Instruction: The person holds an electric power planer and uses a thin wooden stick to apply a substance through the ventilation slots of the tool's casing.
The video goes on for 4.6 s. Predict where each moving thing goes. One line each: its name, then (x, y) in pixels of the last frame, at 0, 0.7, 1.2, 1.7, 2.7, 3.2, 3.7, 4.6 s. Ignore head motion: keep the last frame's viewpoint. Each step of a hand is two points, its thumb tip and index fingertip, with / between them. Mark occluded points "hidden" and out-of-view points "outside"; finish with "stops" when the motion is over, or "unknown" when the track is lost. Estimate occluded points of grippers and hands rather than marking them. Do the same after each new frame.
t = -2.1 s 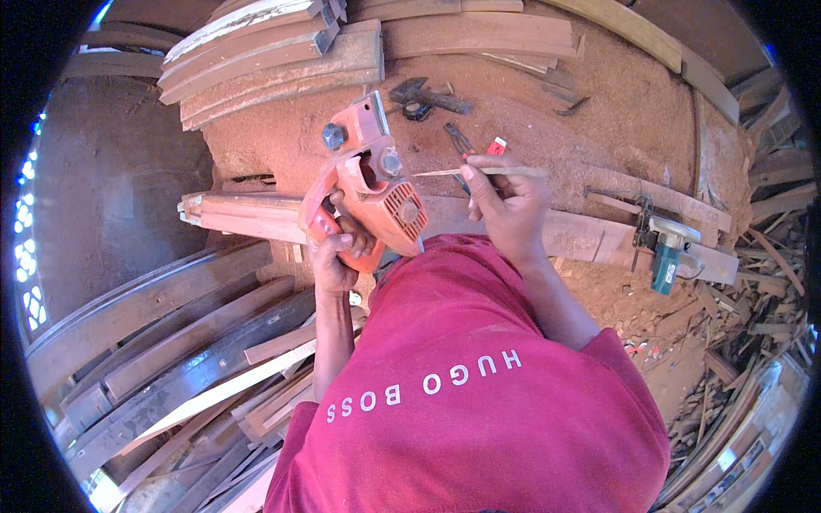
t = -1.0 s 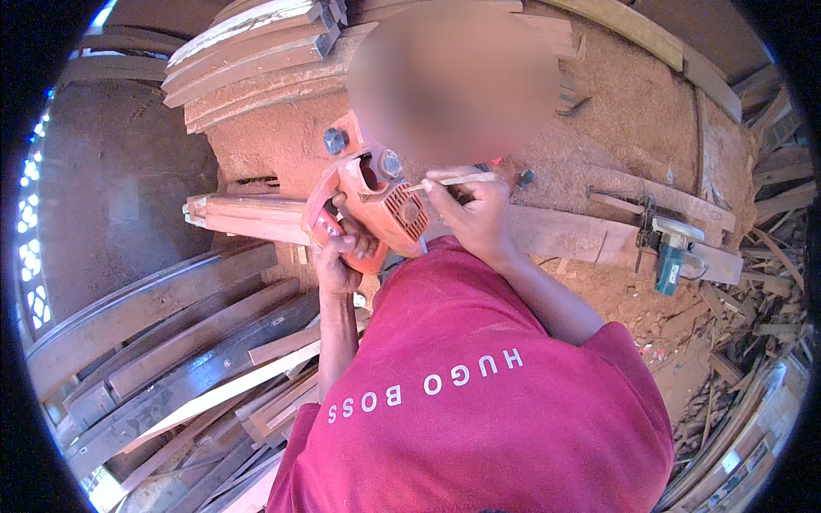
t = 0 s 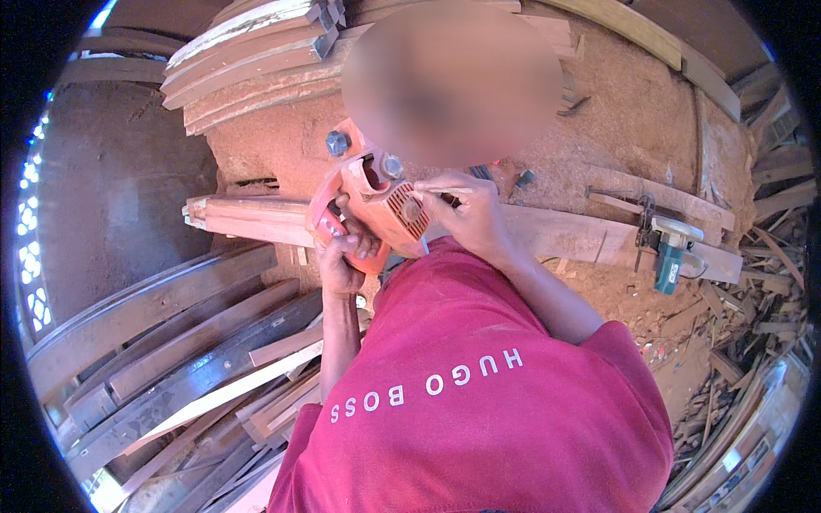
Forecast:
thin wooden stick: (436, 191) (428, 190) (427, 187) (426, 187) (441, 215) (428, 209) (442, 212) (439, 212)
left hand: (350, 237)/(349, 227) (351, 236)/(348, 225) (350, 234)/(349, 223) (352, 234)/(348, 207) (335, 243)/(339, 246) stops
right hand: (423, 195)/(421, 184) (414, 193)/(412, 184) (409, 193)/(409, 181) (411, 192)/(414, 187) (433, 219)/(439, 209) (421, 219)/(424, 208) (435, 215)/(439, 206) (433, 217)/(435, 205)

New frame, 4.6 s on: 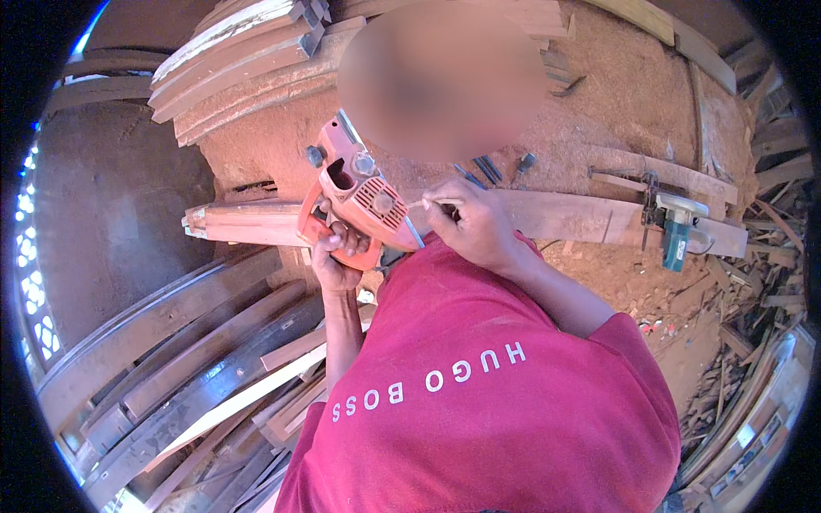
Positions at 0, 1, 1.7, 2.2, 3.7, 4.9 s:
thin wooden stick: (435, 203) (441, 202) (430, 187) (430, 183) (448, 181) (435, 196)
left hand: (334, 235)/(334, 242) (334, 234)/(337, 240) (336, 235)/(337, 233) (336, 235)/(335, 211) (337, 231)/(339, 233) (340, 230)/(333, 200)
right hand: (429, 209)/(430, 195) (423, 205)/(433, 203) (415, 196)/(424, 192) (417, 192)/(426, 187) (434, 189)/(446, 182) (417, 205)/(426, 200)

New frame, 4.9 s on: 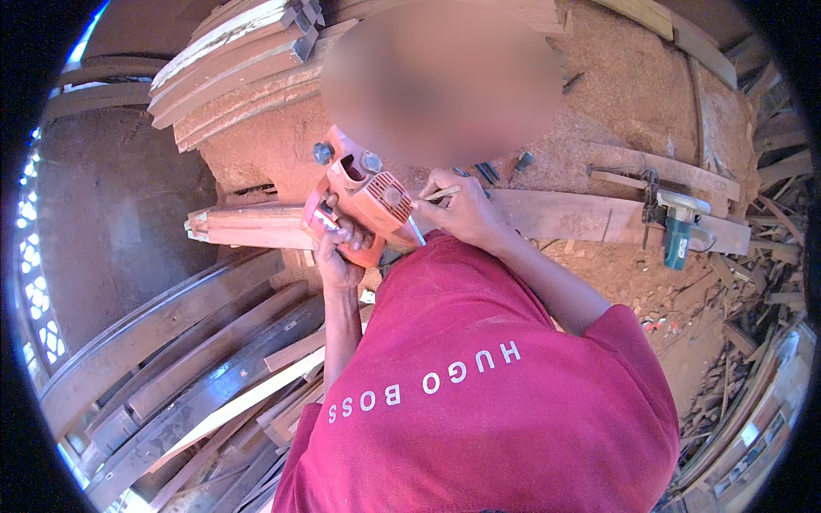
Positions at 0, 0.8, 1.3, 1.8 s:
thin wooden stick: (436, 195) (426, 190) (428, 177) (432, 183)
left hand: (342, 231)/(334, 201) (340, 235)/(340, 239) (342, 233)/(343, 235) (344, 234)/(336, 205)
right hand: (418, 204)/(427, 200) (408, 196)/(420, 196) (410, 191)/(424, 191) (417, 183)/(428, 186)

